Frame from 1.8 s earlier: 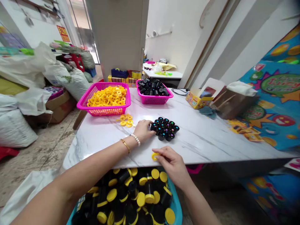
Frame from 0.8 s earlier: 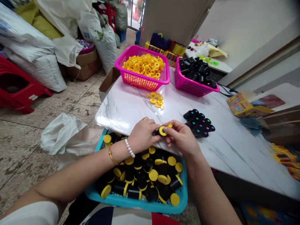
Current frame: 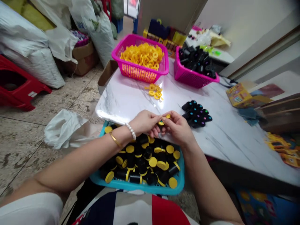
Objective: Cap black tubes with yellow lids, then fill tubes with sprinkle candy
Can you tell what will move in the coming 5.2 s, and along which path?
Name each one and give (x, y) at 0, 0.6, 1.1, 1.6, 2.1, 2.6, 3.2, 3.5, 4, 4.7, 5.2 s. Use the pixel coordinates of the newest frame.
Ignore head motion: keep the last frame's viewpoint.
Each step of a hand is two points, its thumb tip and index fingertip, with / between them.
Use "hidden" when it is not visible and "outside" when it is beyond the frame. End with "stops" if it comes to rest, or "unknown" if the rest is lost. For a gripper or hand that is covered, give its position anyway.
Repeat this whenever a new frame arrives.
black tube: (160, 126) (159, 124) (167, 142) (168, 158) (152, 176) hidden hidden hidden hidden hidden hidden
yellow flip lid: (162, 122) (162, 124) (169, 148) (171, 165) (156, 185) hidden hidden hidden hidden hidden hidden
black tube: hidden hidden hidden hidden hidden hidden hidden hidden hidden (174, 120) (163, 125)
yellow flip lid: hidden hidden hidden hidden hidden hidden hidden hidden hidden (186, 139) (167, 125)
left hand: (164, 119)/(163, 131) (163, 108)/(162, 129) (164, 118)/(161, 124) (171, 170)/(171, 158) (157, 195)/(149, 180) (108, 176)/(112, 153) (152, 110)/(155, 105) (163, 104)/(161, 105) (200, 133)/(195, 134) (173, 124)/(173, 119) (163, 130)/(165, 128)
right hand: (162, 120)/(162, 120) (161, 125)/(159, 120) (169, 147)/(168, 143) (173, 168)/(171, 157) (152, 185)/(147, 166) (160, 168)/(154, 159) (173, 156)/(167, 151) (174, 157)/(168, 152) (189, 136)/(187, 131) (190, 137)/(187, 138) (169, 118)/(172, 122)

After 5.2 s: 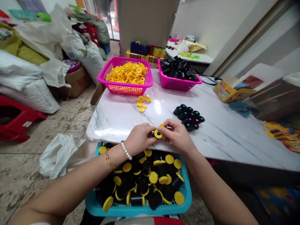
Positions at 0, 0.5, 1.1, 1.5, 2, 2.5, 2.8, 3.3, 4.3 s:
left hand: (156, 138)/(158, 136) (156, 138)/(156, 137) (159, 127)/(154, 137) (163, 141)/(158, 139) (161, 139)/(156, 135) (159, 140)/(155, 137) (157, 140)/(155, 139) (159, 140)/(154, 139) (128, 129)/(126, 125)
right hand: (158, 126)/(162, 129) (157, 125)/(162, 129) (157, 126)/(162, 128) (157, 127)/(160, 130) (157, 129)/(158, 130) (159, 125)/(156, 127) (156, 132)/(157, 130) (157, 135)/(158, 133) (171, 145)/(172, 149)

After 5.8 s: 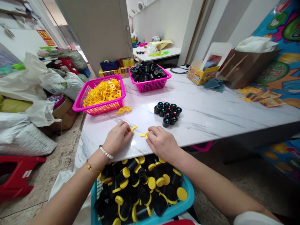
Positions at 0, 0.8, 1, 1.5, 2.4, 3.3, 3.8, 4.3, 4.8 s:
black tube: (166, 122) (154, 130) (145, 138) (146, 139) (146, 140) (148, 142) (153, 161) hidden hidden
yellow flip lid: (145, 135) (164, 149) (163, 144) (145, 138) (145, 139) (148, 140) (153, 159) hidden hidden
yellow flip lid: (133, 128) (130, 125) (130, 125) (130, 125) (130, 125) (130, 125) (130, 125) (131, 124) (171, 130)
left hand: (132, 132)/(130, 132) (155, 134)/(154, 130) (146, 142)/(145, 135) (147, 145)/(147, 142) (147, 144)/(147, 146) (153, 145)/(152, 144) (153, 162)/(154, 154) (135, 127)/(134, 123) (160, 116)/(156, 107)
right hand: (148, 138)/(149, 139) (168, 151)/(160, 147) (162, 144)/(159, 143) (141, 134)/(142, 133) (141, 134)/(145, 137) (144, 133)/(144, 137) (152, 161)/(145, 148) (166, 154)/(161, 148) (170, 127)/(167, 127)

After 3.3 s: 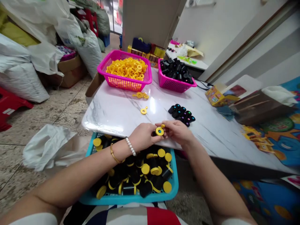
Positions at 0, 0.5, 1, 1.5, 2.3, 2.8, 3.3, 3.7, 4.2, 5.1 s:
black tube: (156, 133) (157, 150) hidden hidden hidden hidden hidden hidden hidden hidden
yellow flip lid: (160, 131) (159, 148) hidden hidden hidden hidden hidden hidden hidden hidden
black tube: (171, 110) (171, 110) (171, 110) (171, 110) (153, 129) (154, 129) (156, 131) (158, 133) (155, 131) (145, 156)
yellow flip lid: (144, 111) (144, 111) (145, 110) (183, 131) (160, 131) (159, 128) (159, 125) (159, 129) (159, 130) (147, 169)
left hand: (164, 137)/(162, 136) (157, 151)/(159, 145) (150, 114)/(149, 111) (178, 115)/(177, 105) (158, 133)/(158, 130) (158, 135)/(155, 131) (162, 128)/(156, 136) (161, 127)/(157, 135) (161, 136)/(161, 135) (144, 122)/(145, 118)
right hand: (161, 123)/(156, 127) (159, 149)/(157, 136) (173, 149)/(171, 142) (185, 128)/(180, 127) (164, 128)/(161, 125) (158, 123)/(157, 123) (159, 123)/(158, 126) (159, 123)/(156, 124) (160, 125)/(155, 126) (147, 159)/(145, 143)

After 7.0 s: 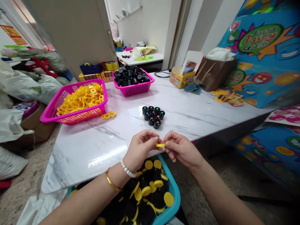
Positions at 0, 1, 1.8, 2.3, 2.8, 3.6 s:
black tube: (157, 124) (145, 135) (140, 142) (141, 143) (141, 145) (145, 144)
yellow flip lid: (160, 145) (153, 137) (136, 142) (138, 139) (139, 145) (140, 144)
left hand: (161, 137)/(158, 137) (147, 141)/(147, 133) (145, 148)/(141, 145) (138, 137)/(141, 151) (141, 149)/(144, 148) (141, 152)/(141, 146)
right hand: (164, 143)/(164, 142) (153, 137)/(154, 136) (134, 139)/(137, 140) (133, 136)/(140, 138) (131, 140)/(138, 140) (134, 133)/(142, 137)

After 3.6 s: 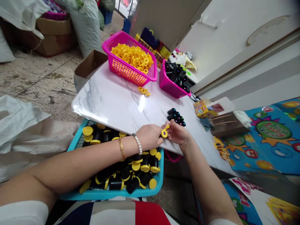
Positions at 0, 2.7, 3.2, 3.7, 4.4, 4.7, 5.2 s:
black tube: (161, 134) (145, 100) (143, 100) (141, 100) (142, 99) (142, 100) (143, 105)
yellow flip lid: (165, 133) (152, 97) (154, 94) (145, 99) stops
left hand: (162, 138)/(161, 134) (145, 106)/(145, 102) (145, 106)/(145, 103) (145, 106)/(147, 105) (144, 106)/(146, 104) (146, 104)/(144, 106) (150, 97)/(146, 102)
right hand: (170, 122)/(168, 129) (153, 99)/(153, 98) (152, 94)/(151, 92) (146, 95)/(148, 98) stops

